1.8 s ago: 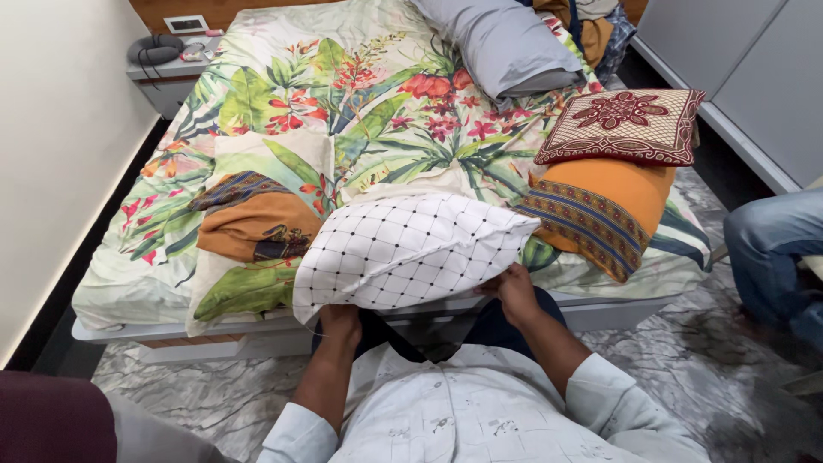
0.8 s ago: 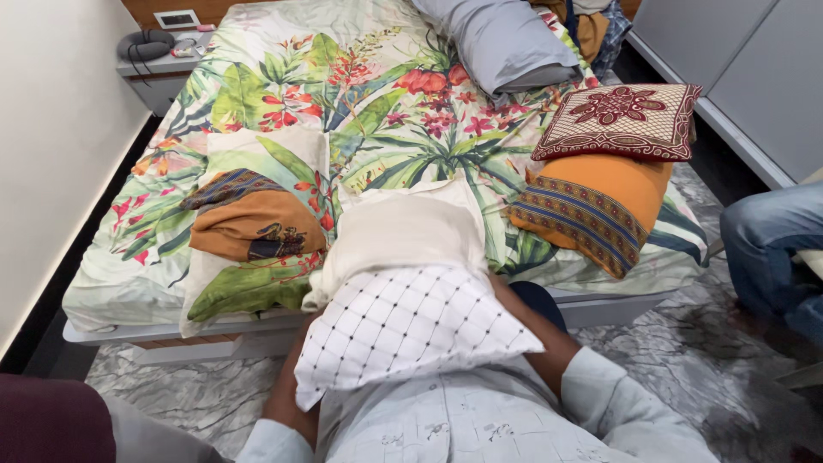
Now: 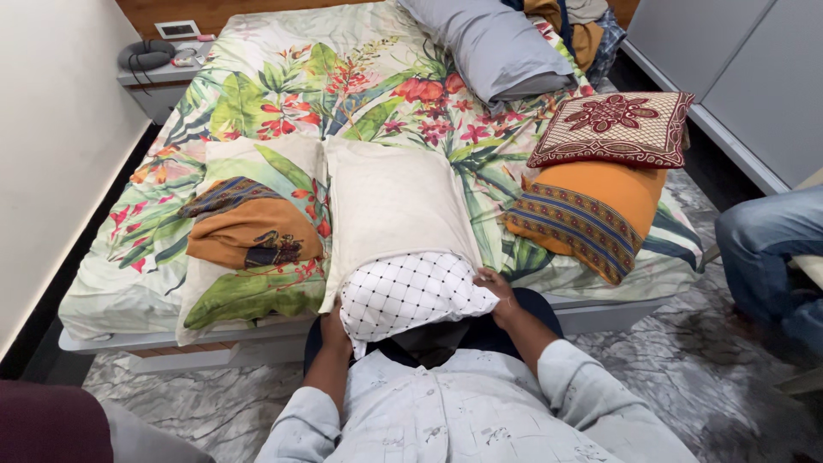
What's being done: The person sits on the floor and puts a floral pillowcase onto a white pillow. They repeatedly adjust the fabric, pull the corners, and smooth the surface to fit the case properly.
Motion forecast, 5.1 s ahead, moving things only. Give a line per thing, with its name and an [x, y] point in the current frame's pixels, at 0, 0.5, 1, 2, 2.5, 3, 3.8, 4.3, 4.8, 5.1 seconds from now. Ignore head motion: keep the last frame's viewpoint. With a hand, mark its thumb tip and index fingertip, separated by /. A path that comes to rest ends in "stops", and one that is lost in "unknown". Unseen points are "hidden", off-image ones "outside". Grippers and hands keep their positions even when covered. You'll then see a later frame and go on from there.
white pillow with black lattice pattern: [411, 292] [406, 291] [400, 266] [419, 325] [421, 346] [420, 340] [399, 214] [404, 211] [416, 340] [417, 262]
cream-backed floral pillowcase: [396, 206] [394, 208] [387, 191] [399, 227] [402, 245] [402, 246] [500, 224] [458, 269] [414, 248] [404, 169]
left hand: [338, 296]/[342, 289] [321, 310]/[327, 302] [303, 266]/[311, 274] [363, 307]/[360, 294] [367, 317]/[361, 329] [339, 328]/[344, 314] [306, 222]/[322, 203] [285, 236]/[295, 218] [318, 259]/[325, 246] [304, 208]/[310, 192]
right hand: [473, 276]/[473, 268] [487, 285]/[481, 277] [485, 245]/[495, 238] [461, 284]/[460, 278] [457, 291]/[456, 300] [474, 312]/[473, 305] [506, 204]/[497, 195] [525, 204]/[511, 192] [489, 271]/[482, 269] [502, 192]/[500, 177]

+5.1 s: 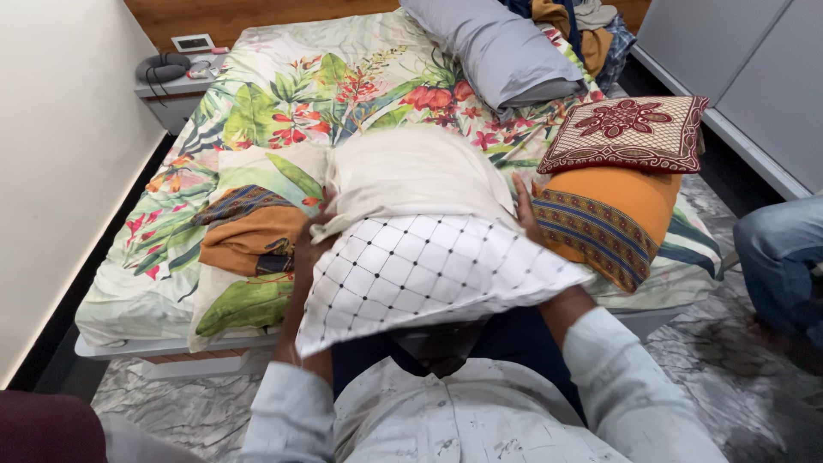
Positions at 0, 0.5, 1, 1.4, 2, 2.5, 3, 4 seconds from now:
white pillow with black lattice pattern: [427, 270] [416, 301] [420, 303] [423, 320] [430, 323] [423, 275] [433, 286] [431, 280]
cream-backed floral pillowcase: [414, 177] [415, 218] [418, 218] [416, 229] [414, 238] [412, 210] [417, 220] [427, 214]
left hand: [315, 216]/[321, 201] [354, 290]/[346, 280] [364, 292]/[363, 286] [367, 313]/[367, 308] [377, 330]/[357, 307] [356, 266]/[350, 260] [348, 262]/[331, 241] [307, 251]/[288, 243]
right hand: [512, 200]/[509, 185] [469, 291]/[476, 269] [468, 274]/[466, 267] [483, 302]/[478, 296] [475, 316]/[489, 282] [496, 249]/[488, 245] [513, 252]/[509, 247] [553, 203]/[543, 204]

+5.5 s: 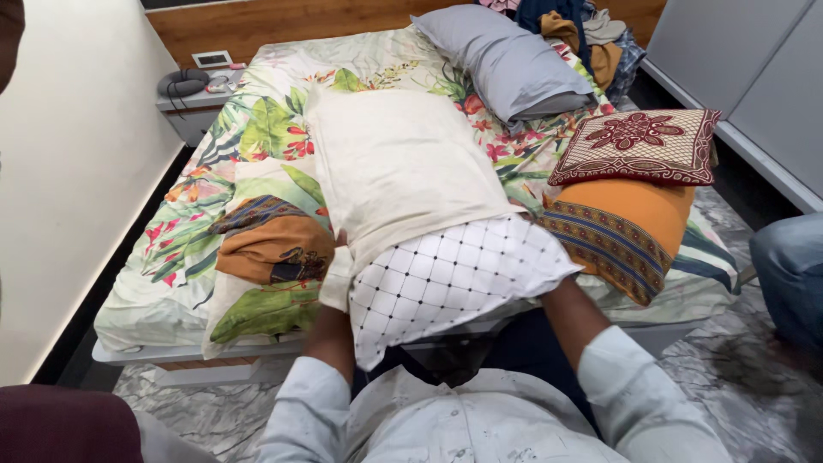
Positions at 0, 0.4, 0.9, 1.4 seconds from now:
white pillow with black lattice pattern: [450, 277] [440, 319] [448, 323] [450, 307]
cream-backed floral pillowcase: [405, 174] [419, 233] [419, 238] [421, 231]
left hand: [353, 228]/[358, 211] [374, 312]/[367, 303] [388, 361]/[380, 322] [394, 310]/[386, 306]
right hand: [506, 212]/[498, 214] [501, 281]/[496, 284] [493, 316]/[489, 306] [491, 315]/[488, 306]

